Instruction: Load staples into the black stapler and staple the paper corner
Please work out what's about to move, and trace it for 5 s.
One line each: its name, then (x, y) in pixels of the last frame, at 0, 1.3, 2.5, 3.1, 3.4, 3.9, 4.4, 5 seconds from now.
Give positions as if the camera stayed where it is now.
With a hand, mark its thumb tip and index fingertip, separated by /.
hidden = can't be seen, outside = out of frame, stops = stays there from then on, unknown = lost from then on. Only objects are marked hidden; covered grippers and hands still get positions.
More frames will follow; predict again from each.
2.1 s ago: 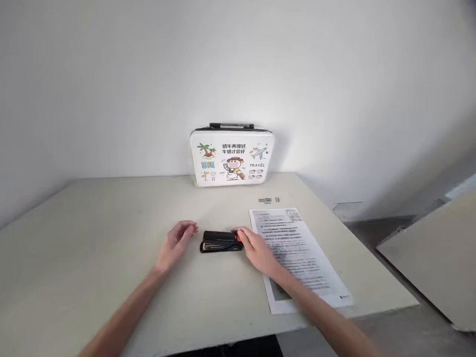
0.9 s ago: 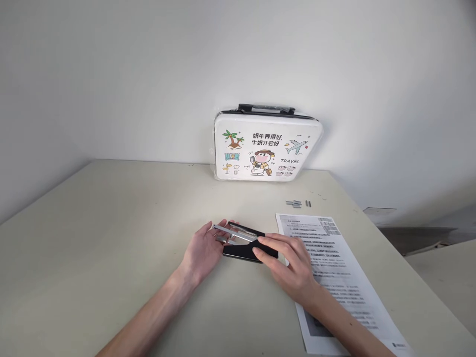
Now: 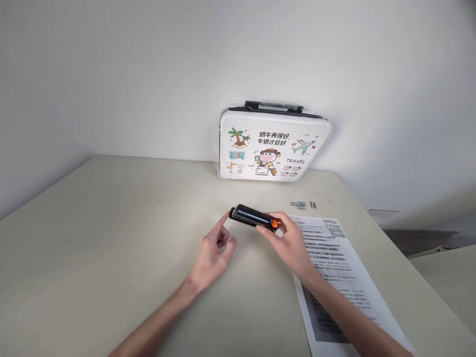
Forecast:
black stapler with orange button: (254, 218) (221, 194) stops
short silver staple strip: hidden (223, 239) hidden (292, 201) stops
small bunch of staple strips: (298, 204) (298, 204) (298, 204) (308, 204) (308, 205) (298, 212) (267, 237) (298, 270)
left hand: (237, 240)/(234, 218) (214, 217)/(232, 217) (216, 219)/(230, 222) (231, 219)/(244, 226) (236, 219)/(247, 226) (267, 215)/(280, 220) (266, 219)/(271, 223) (304, 251)/(308, 260)
right hand: (260, 225)/(263, 218) (227, 242)/(227, 241) (299, 205)/(295, 203) (304, 208)/(303, 199) (304, 209)/(302, 202) (294, 229)/(289, 217) (315, 203)/(311, 204) (292, 203)/(288, 203)

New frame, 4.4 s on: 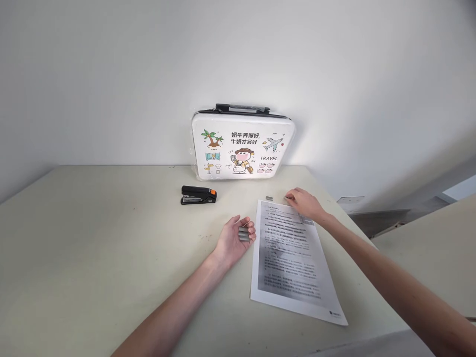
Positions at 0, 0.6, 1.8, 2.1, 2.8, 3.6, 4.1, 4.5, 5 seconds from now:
short silver staple strip: (269, 198) (267, 199) (249, 258) (209, 305) hidden hidden hidden hidden hidden
small bunch of staple strips: (243, 234) (271, 260) (257, 277) (210, 338) hidden hidden hidden hidden hidden
small silver staple piece: (289, 197) hidden (256, 255) (210, 311) hidden hidden hidden hidden hidden
left hand: (243, 218)/(247, 220) (277, 242)/(281, 250) (248, 245)/(253, 248) (208, 285)/(213, 291) unknown
right hand: (289, 198)/(286, 199) (269, 200)/(266, 201) (263, 242)/(259, 244) (282, 266)/(273, 240) outside outside outside outside outside

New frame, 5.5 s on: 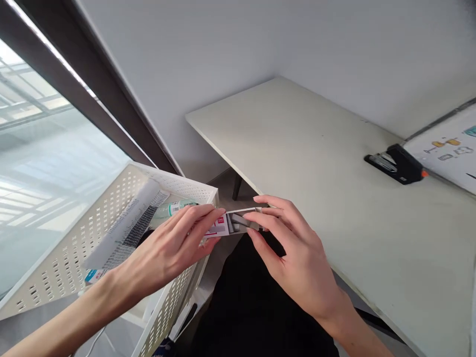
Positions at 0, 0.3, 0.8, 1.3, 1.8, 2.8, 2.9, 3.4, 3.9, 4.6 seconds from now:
red and white staple box sleeve: (216, 225) (306, 216) (412, 217) (441, 220) (417, 212) (445, 211) (440, 210) (457, 217) stops
cardboard inner tray of staple box: (242, 221) (310, 217) (385, 224) (405, 229) (401, 228) (444, 218) (445, 223) (446, 217) (444, 221) outside
silver staple strip: hidden hidden hidden hidden hidden (421, 224) (427, 245) stops
left hand: (210, 239)/(226, 215) (279, 224)/(298, 210) (360, 225)/(380, 213) (381, 225)/(401, 217) (361, 219)/(388, 211) (386, 216)/(398, 218) (386, 216)/(398, 216) (458, 225)/(451, 213) (467, 241)/(465, 226) outside
right hand: (257, 231)/(244, 221) (313, 222)/(306, 217) (412, 224)/(395, 218) (438, 232)/(417, 226) (440, 231)/(419, 229) outside/(469, 244) outside/(475, 250) (467, 234)/(466, 243) (452, 225)/(442, 216) (467, 221)/(467, 212)

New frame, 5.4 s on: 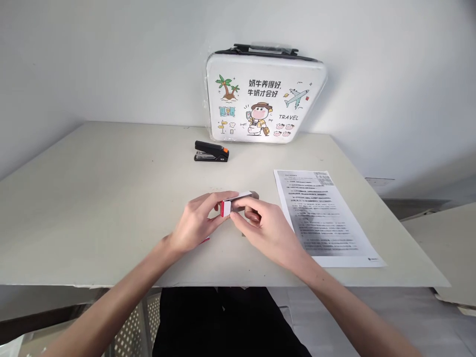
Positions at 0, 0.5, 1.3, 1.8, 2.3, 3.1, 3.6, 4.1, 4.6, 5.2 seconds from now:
red and white staple box sleeve: (204, 238) (204, 238) (204, 238) (169, 252) (123, 260) (155, 262) (164, 258) (171, 264) (176, 259) (186, 264)
cardboard inner tray of staple box: (237, 203) (231, 200) (214, 212) (176, 214) (171, 221) (197, 248) (200, 246) (203, 254) (205, 248) (204, 256)
silver staple strip: hidden (243, 206) (264, 224) stops
left hand: (233, 212)/(236, 196) (234, 211)/(229, 192) (216, 236)/(207, 212) (173, 262)/(180, 241) (139, 268)/(139, 250) (168, 267)/(165, 245) (175, 265)/(178, 243) (179, 271)/(193, 246) (184, 267)/(197, 241) (194, 273)/(205, 245)
right hand: (235, 216)/(231, 218) (250, 213)/(250, 216) (282, 230)/(277, 220) (201, 223)/(184, 208) (179, 224)/(175, 217) (210, 255)/(193, 244) (215, 253)/(198, 241) (209, 265)/(196, 249) (219, 254)/(207, 232) (207, 267)/(198, 242)

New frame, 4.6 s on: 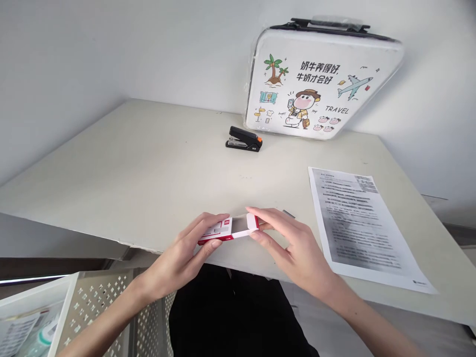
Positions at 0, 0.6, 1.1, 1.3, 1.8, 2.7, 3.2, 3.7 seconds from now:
red and white staple box sleeve: (216, 230) (225, 236) (223, 239) (223, 239) (225, 242) (62, 269) outside hidden
cardboard inner tray of staple box: (244, 225) (240, 234) (246, 234) (246, 236) (245, 240) hidden hidden hidden
left hand: (217, 240)/(230, 219) (226, 248)/(238, 224) (222, 251)/(232, 227) (223, 251)/(234, 230) (226, 253)/(238, 231) (50, 286)/(66, 244) outside outside
right hand: (255, 234)/(244, 211) (241, 245)/(233, 219) (249, 242)/(243, 225) (251, 247)/(243, 232) (251, 251)/(239, 235) (231, 280)/(223, 243) (226, 297)/(220, 269) (240, 305)/(235, 276)

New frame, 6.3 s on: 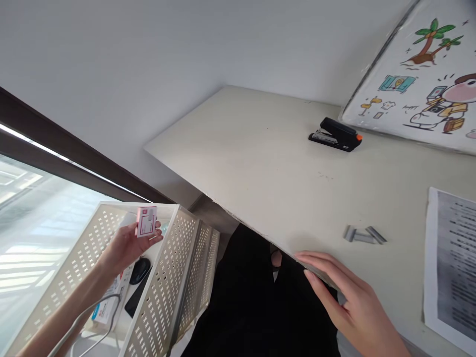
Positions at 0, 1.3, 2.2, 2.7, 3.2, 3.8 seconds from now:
silver staple strip: (350, 233) (350, 233) (350, 233) (350, 233) (350, 233) (343, 203)
silver staple strip: (364, 237) (364, 237) (364, 237) (364, 237) (364, 237) (352, 213)
silver staple strip: (376, 235) (376, 235) (376, 235) (376, 235) (376, 235) (363, 215)
right hand: (308, 278)/(296, 260) (316, 265)/(301, 254) (318, 264)/(302, 252) (318, 265)/(302, 252) (404, 246)/(374, 237) (375, 216)/(366, 208)

